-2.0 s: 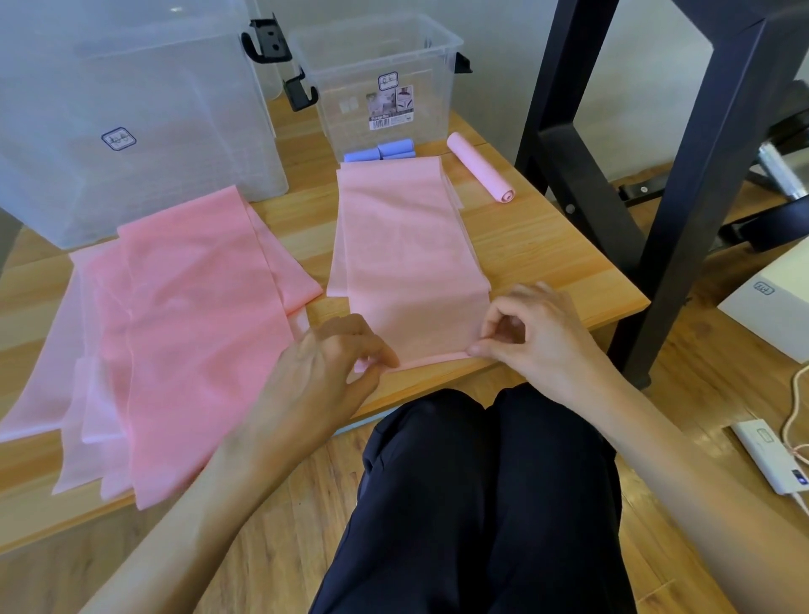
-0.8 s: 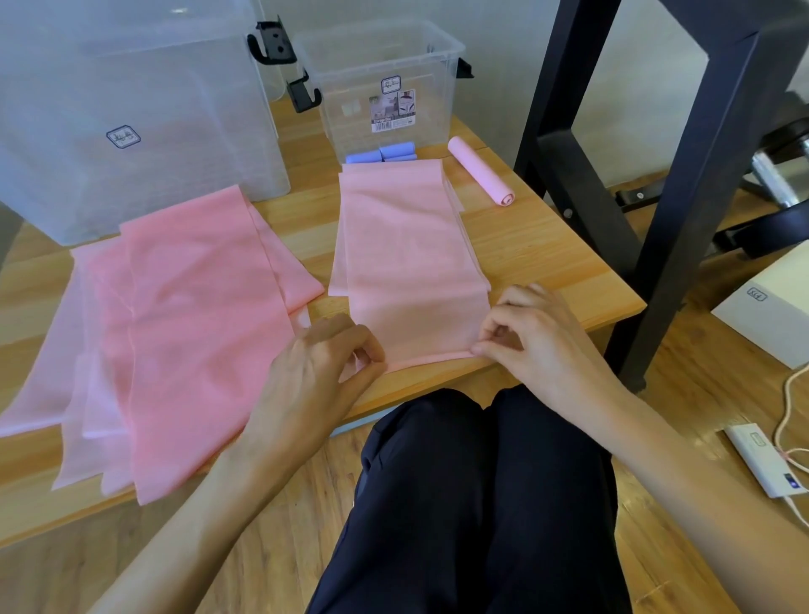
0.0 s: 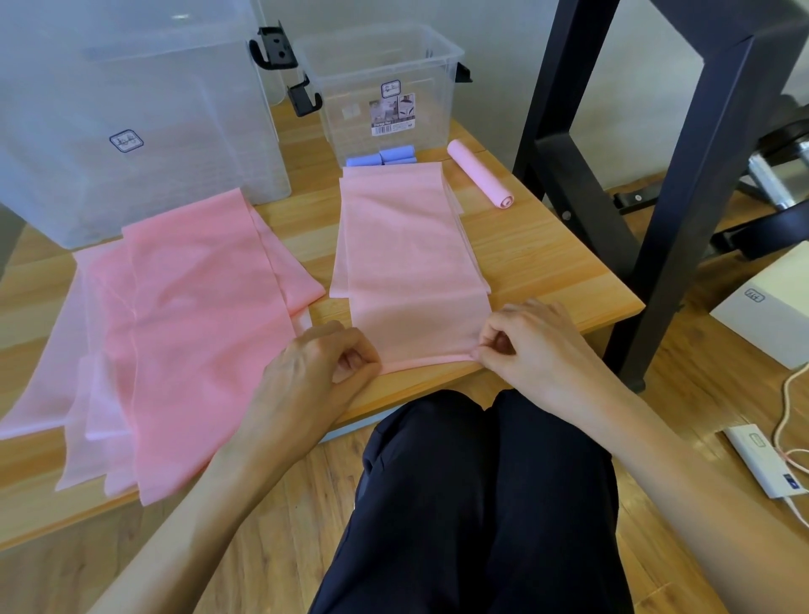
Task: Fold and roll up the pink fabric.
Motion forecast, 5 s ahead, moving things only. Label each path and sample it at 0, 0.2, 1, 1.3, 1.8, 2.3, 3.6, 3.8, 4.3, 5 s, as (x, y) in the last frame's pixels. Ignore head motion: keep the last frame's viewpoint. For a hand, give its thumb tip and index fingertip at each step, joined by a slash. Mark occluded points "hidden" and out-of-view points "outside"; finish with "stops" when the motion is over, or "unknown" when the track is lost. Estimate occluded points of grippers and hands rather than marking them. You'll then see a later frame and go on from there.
left hand: (375, 363)/(376, 368) (376, 364)/(374, 371) (368, 362)/(375, 364) (372, 364)/(376, 370) (367, 369)/(375, 368) (366, 363)/(374, 364) (365, 361)/(376, 361) (360, 357)/(370, 357) (360, 357)/(368, 358) (360, 352)/(369, 350)

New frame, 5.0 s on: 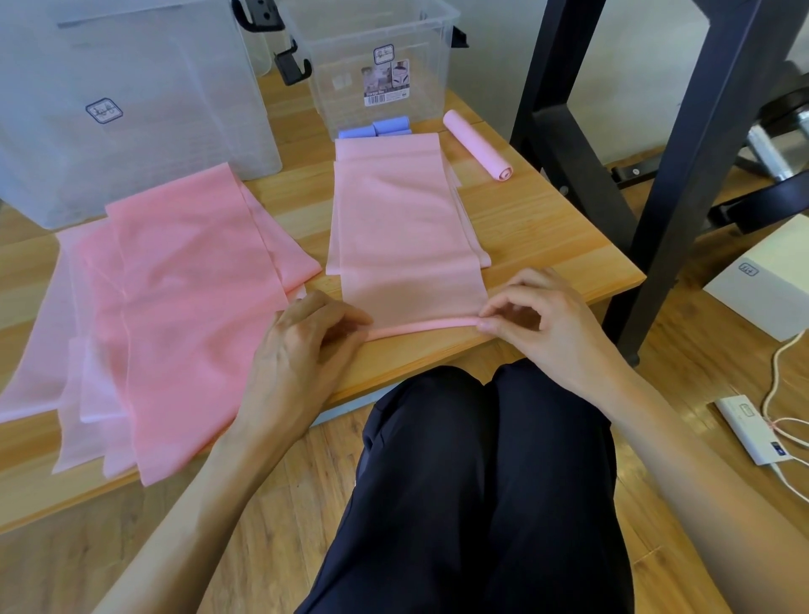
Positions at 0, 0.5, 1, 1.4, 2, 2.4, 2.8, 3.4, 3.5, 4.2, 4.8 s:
left hand: (361, 330)/(370, 328) (361, 334)/(368, 335) (359, 334)/(368, 338) (364, 331)/(367, 328) (356, 318)/(362, 320) (352, 313)/(359, 311) (350, 308)/(356, 304) (347, 327)/(356, 324) (345, 332)/(355, 329) (349, 315)/(359, 307) (342, 330)/(353, 325)
right hand: (479, 320)/(481, 317) (478, 316)/(481, 317) (480, 328)/(486, 304) (481, 321)/(480, 313) (478, 307)/(478, 305) (472, 304)/(473, 298) (474, 296)/(474, 289) (480, 314)/(482, 315) (481, 319)/(480, 321) (482, 306)/(482, 302) (484, 310)/(480, 310)

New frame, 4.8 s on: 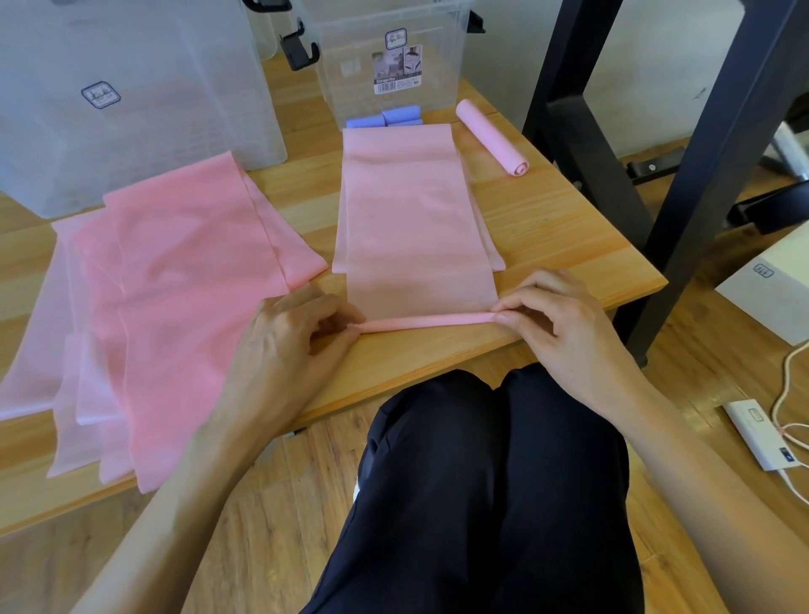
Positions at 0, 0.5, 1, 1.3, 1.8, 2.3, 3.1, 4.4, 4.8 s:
light pink fabric strip: (413, 230) (413, 233) (412, 227) (413, 224) (414, 218) (413, 217) (411, 196) (404, 196) (404, 195)
left hand: (348, 331)/(360, 326) (357, 329)/(366, 330) (365, 317)/(366, 313) (362, 315)/(359, 302) (363, 285)/(366, 290) (399, 290)/(413, 278) (407, 254)/(418, 248) (408, 240)/(412, 237) (407, 242)/(410, 237)
right hand: (497, 314)/(493, 313) (490, 321)/(490, 310) (484, 317)/(487, 299) (487, 313)/(488, 299) (498, 295)/(494, 293) (494, 297)/(491, 299) (456, 278)/(446, 239) (445, 246)/(437, 240) (444, 242)/(435, 243)

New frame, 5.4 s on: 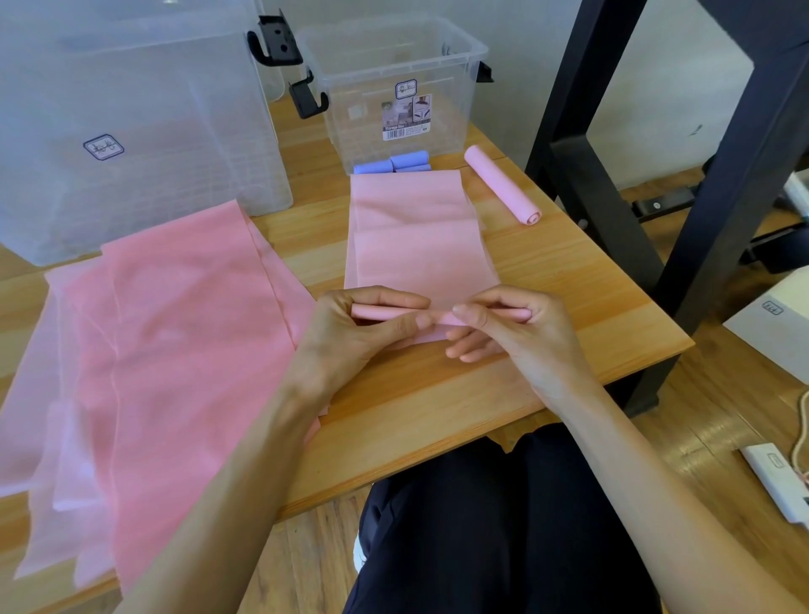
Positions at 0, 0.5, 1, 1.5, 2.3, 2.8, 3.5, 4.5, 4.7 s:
left hand: (428, 316)/(427, 305) (423, 314)/(421, 306) (417, 304)/(420, 302) (418, 306)/(419, 301) (424, 306)/(422, 292) (408, 307)/(425, 297) (424, 314)/(426, 303) stops
right hand: (457, 310)/(453, 312) (454, 315)/(448, 305) (461, 300)/(452, 309) (455, 312)/(448, 308) (459, 307)/(461, 301) (471, 295)/(457, 302) (461, 303)/(451, 309) (462, 305)/(452, 306) (455, 319)/(448, 300)

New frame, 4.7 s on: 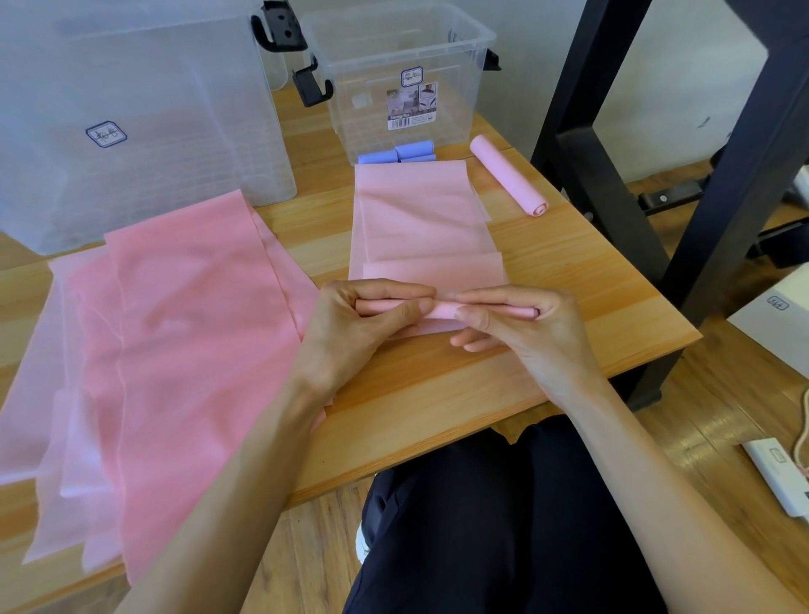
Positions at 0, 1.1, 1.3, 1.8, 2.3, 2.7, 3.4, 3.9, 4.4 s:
light pink fabric strip: (426, 252) (430, 281) (430, 288) (430, 303) (430, 299) (432, 300) (433, 304) (440, 309) (444, 310)
left hand: (427, 303)/(430, 292) (427, 334)/(440, 331) (423, 341)/(438, 336) (437, 379)/(446, 364) (416, 359)/(430, 345) (417, 357)/(433, 349) (428, 386)/(436, 359) (430, 370)/(443, 355) (450, 394)/(454, 369)
right hand: (462, 311)/(455, 292) (478, 334)/(468, 322) (476, 349)/(468, 335) (468, 389)/(471, 356) (469, 381)/(460, 355) (468, 379)/(458, 357) (477, 361)/(463, 355) (490, 367)/(472, 362) (487, 401)/(480, 371)

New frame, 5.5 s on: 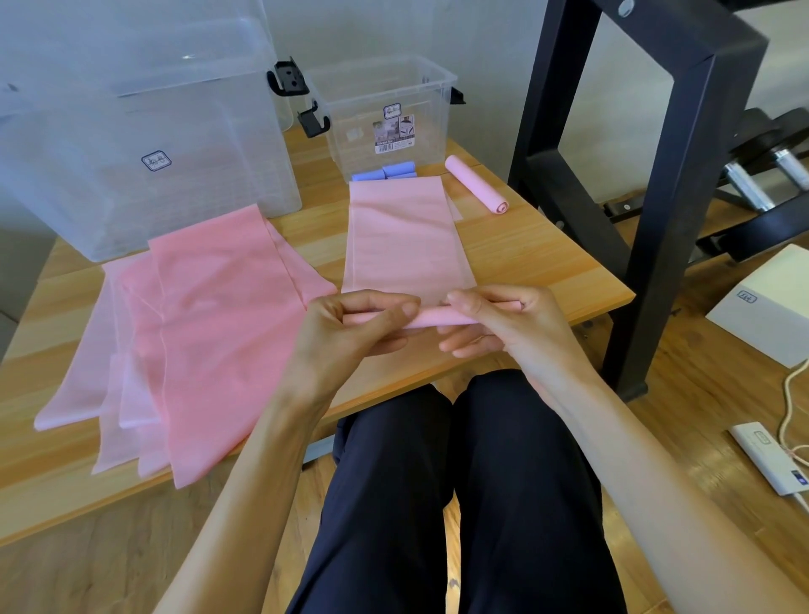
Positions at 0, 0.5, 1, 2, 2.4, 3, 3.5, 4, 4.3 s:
right hand: (451, 298)/(440, 299) (449, 302)/(443, 301) (444, 310)/(437, 301) (445, 312)/(439, 304) (445, 310)/(440, 303) (450, 302)/(444, 302) (448, 311)/(445, 300) stops

